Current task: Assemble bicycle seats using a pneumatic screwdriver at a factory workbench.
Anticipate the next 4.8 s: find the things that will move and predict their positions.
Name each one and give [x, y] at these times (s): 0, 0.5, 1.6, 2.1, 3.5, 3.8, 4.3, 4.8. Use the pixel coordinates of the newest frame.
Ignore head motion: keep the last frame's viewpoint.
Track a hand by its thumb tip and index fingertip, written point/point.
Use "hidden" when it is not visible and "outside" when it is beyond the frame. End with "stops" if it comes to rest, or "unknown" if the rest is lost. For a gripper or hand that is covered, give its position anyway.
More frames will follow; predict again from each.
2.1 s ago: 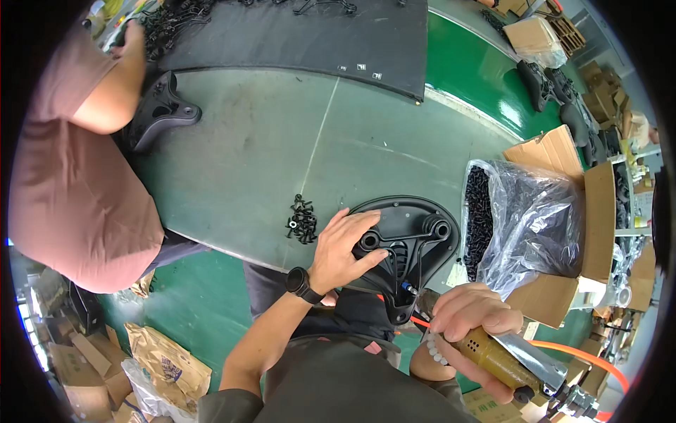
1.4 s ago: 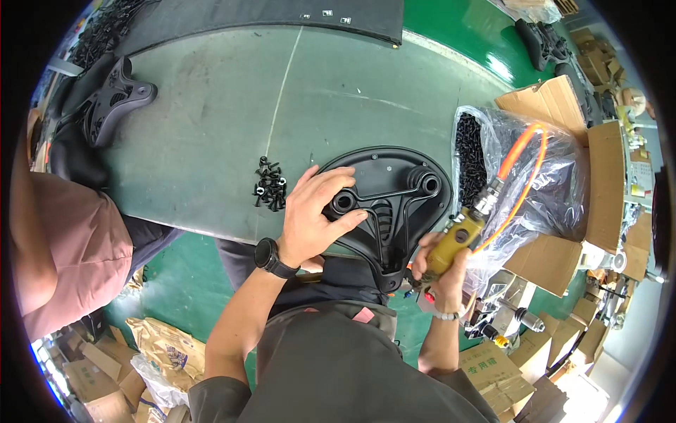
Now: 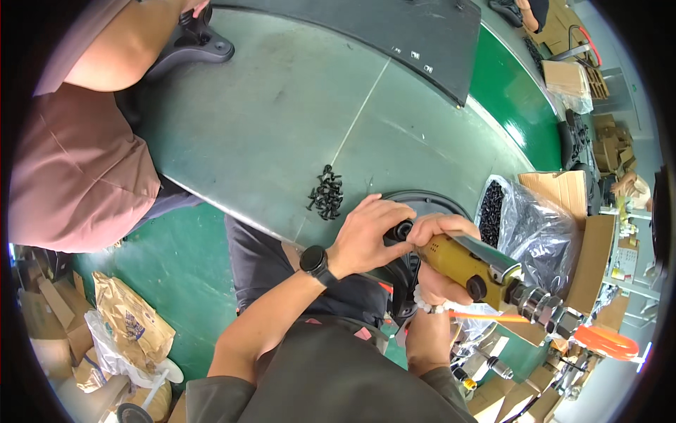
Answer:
yellow pneumatic screwdriver: [463, 266] [461, 259] [512, 341] [504, 344] [511, 289] [497, 263] [543, 335] [510, 328]
black bicycle seat: [417, 233] [413, 237] [422, 246] [422, 246] [447, 255] [436, 245] [508, 246] [600, 152]
left hand: [402, 238]/[411, 208] [395, 243]/[404, 207] [345, 192]/[342, 186] [411, 254]/[421, 263] [411, 252]/[423, 215] [410, 250]/[422, 217] [410, 216]/[416, 191] [431, 222]/[431, 204]
right hand: [462, 299]/[436, 221] [471, 309]/[450, 210] [526, 381]/[528, 311] [502, 392]/[530, 321] [489, 286]/[502, 248] [487, 279]/[480, 228] [539, 377]/[550, 307] [514, 360]/[507, 298]

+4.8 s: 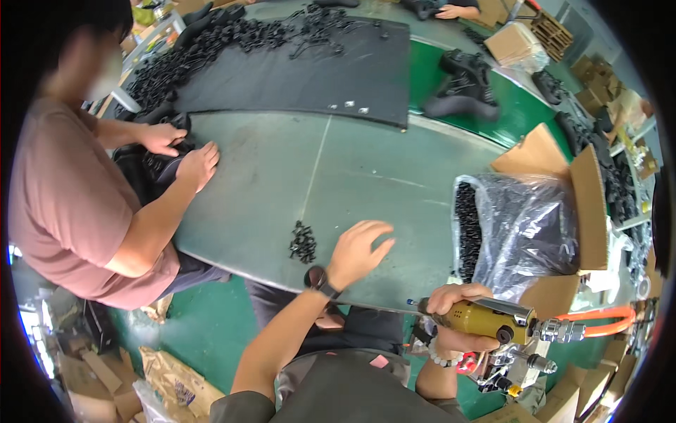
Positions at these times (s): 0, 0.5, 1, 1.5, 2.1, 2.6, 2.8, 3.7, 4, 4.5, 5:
yellow pneumatic screwdriver: [481, 318] [452, 328] [444, 334] [455, 314] [458, 304] [469, 317] [468, 319] [483, 331] [472, 331] [404, 287] [401, 293]
black bicycle seat: [169, 159] [169, 159] [169, 159] [169, 159] [169, 159] [256, 156] [259, 153] [384, 264] [380, 260] [366, 251] [363, 256]
left hand: [393, 244]/[388, 229] [310, 233]/[306, 234] [366, 297]/[376, 292] [329, 273]/[340, 273] [249, 236]/[244, 233] [222, 160]/[228, 167] [230, 158]/[231, 161] [367, 283]/[335, 244] [376, 271]/[357, 243] [375, 273]/[365, 246] [378, 276]/[364, 252]
right hand: [497, 352]/[468, 289] [469, 357]/[436, 295] [473, 369]/[451, 300] [494, 328]/[453, 283] [490, 310]/[453, 279] [499, 325]/[459, 294] [500, 328]/[458, 295] [522, 360]/[485, 296] [508, 376]/[479, 293] [376, 293]/[387, 250] [401, 322]/[385, 255]

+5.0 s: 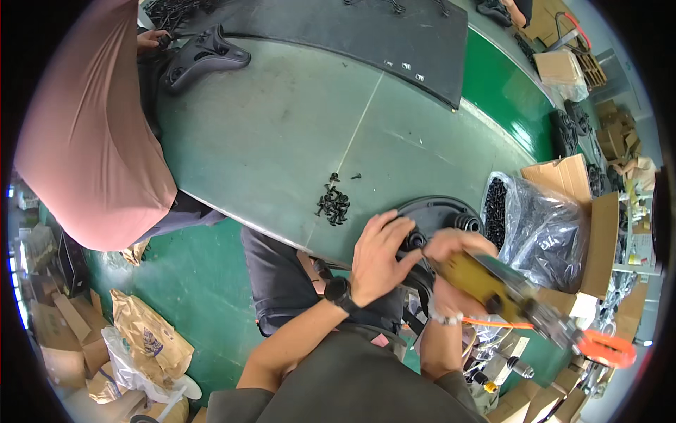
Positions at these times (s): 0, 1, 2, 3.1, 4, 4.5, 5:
yellow pneumatic screwdriver: [477, 281] [526, 335] [540, 298] [542, 326] [524, 341] [519, 326] [504, 330]
black bicycle seat: [431, 233] [480, 254] [480, 254] [487, 192] [584, 137] stops
left hand: [417, 252]/[411, 224] [429, 288]/[440, 276] [425, 264]/[423, 251] [431, 169]/[418, 149] [467, 210]/[466, 197] [411, 254]/[415, 246] [405, 290]/[412, 281]
right hand: [476, 312]/[463, 237] [532, 377]/[544, 309] [534, 335]/[543, 262] [548, 366]/[550, 298] [529, 374]/[523, 311] [530, 354]/[521, 294] [519, 353]/[506, 300]

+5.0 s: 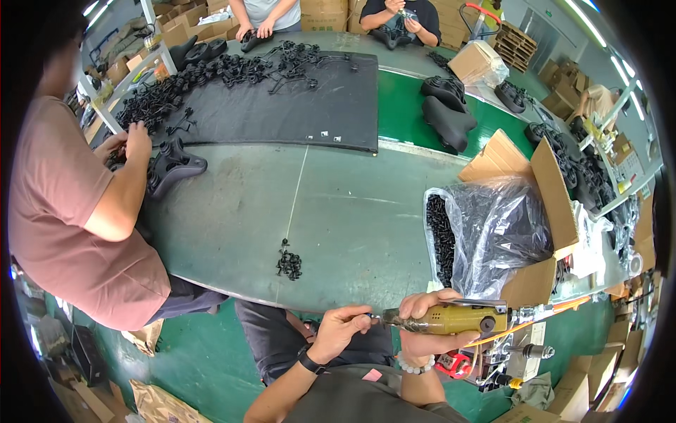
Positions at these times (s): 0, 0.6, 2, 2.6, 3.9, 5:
yellow pneumatic screwdriver: [454, 319] [444, 303] [415, 282] [403, 291] [407, 289] [454, 333]
left hand: [364, 317]/[369, 308] [361, 322]/[373, 319] [364, 286]/[362, 284] [357, 288]/[354, 286] [277, 238]/[263, 224] [329, 282]/[312, 256]
right hand: [483, 336]/[444, 292] [475, 307]/[430, 282] [408, 288]/[403, 296] [393, 301]/[393, 305] [400, 296]/[397, 301] [471, 365]/[432, 311]

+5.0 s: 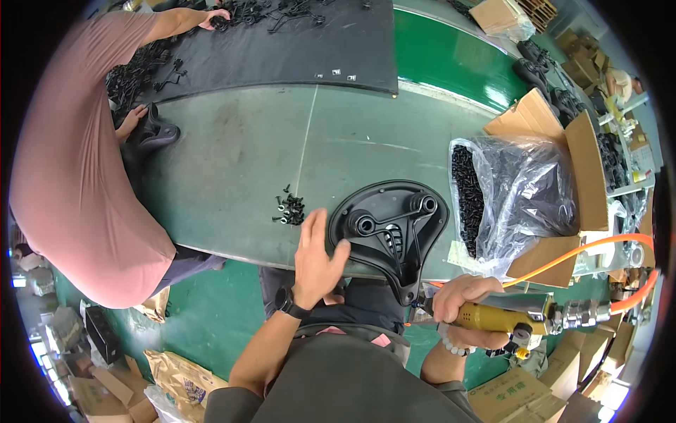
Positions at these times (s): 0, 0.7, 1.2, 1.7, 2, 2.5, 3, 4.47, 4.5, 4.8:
yellow pneumatic screwdriver: [491, 317] [419, 241] [398, 233] [396, 232] [477, 301] [483, 317] [478, 325] [450, 211] [451, 210] [473, 212]
black bicycle seat: [391, 231] [389, 222] [383, 224] [389, 223] [398, 242] [398, 242] [398, 242] [389, 232] [389, 231] [403, 235]
left hand: [344, 242]/[323, 212] [371, 238]/[362, 210] [372, 241]/[358, 203] [376, 241]/[369, 211] [356, 260]/[349, 242] [324, 233]/[321, 229] [380, 288]/[392, 283] [395, 234]/[400, 204] [395, 233]/[401, 204] [404, 235]/[412, 210]
right hand: [504, 353]/[470, 290] [399, 262]/[396, 208] [415, 275]/[376, 201] [408, 268]/[382, 196] [510, 357]/[479, 252] [513, 370]/[490, 281] [503, 379]/[478, 298] [463, 238]/[426, 189] [464, 236]/[425, 189] [487, 235]/[447, 183]

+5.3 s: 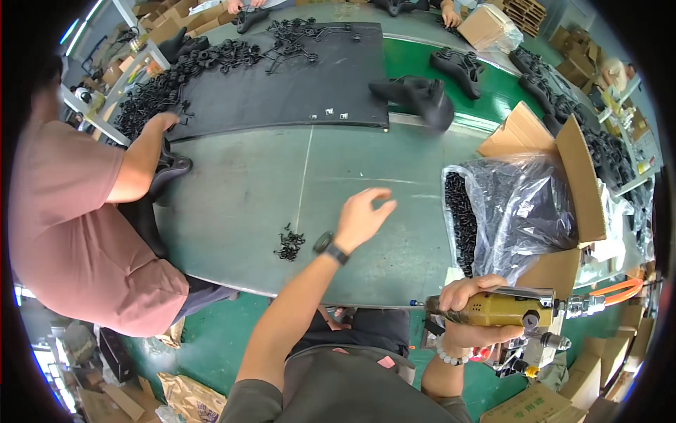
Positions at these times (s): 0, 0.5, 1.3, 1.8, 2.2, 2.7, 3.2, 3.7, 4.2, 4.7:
yellow pneumatic screwdriver: [496, 310] [475, 316] [458, 332] [464, 308] [436, 276] stops
black bicycle seat: [169, 169] [169, 169] [169, 169] [169, 169] [169, 169] [169, 169] [169, 169] [169, 169] [169, 169] [255, 168]
left hand: [392, 202]/[386, 196] [282, 220]/[282, 212] [356, 295]/[367, 296] [346, 283]/[352, 282] [327, 254]/[311, 232] [316, 249]/[295, 229] [313, 252]/[289, 232] [314, 252]/[292, 235] [197, 212]/[214, 202] [233, 176]/[241, 181]
right hand: [527, 336]/[485, 280] [502, 336]/[453, 290] [482, 362]/[458, 298] [498, 318]/[464, 277] [456, 269]/[425, 271] stops

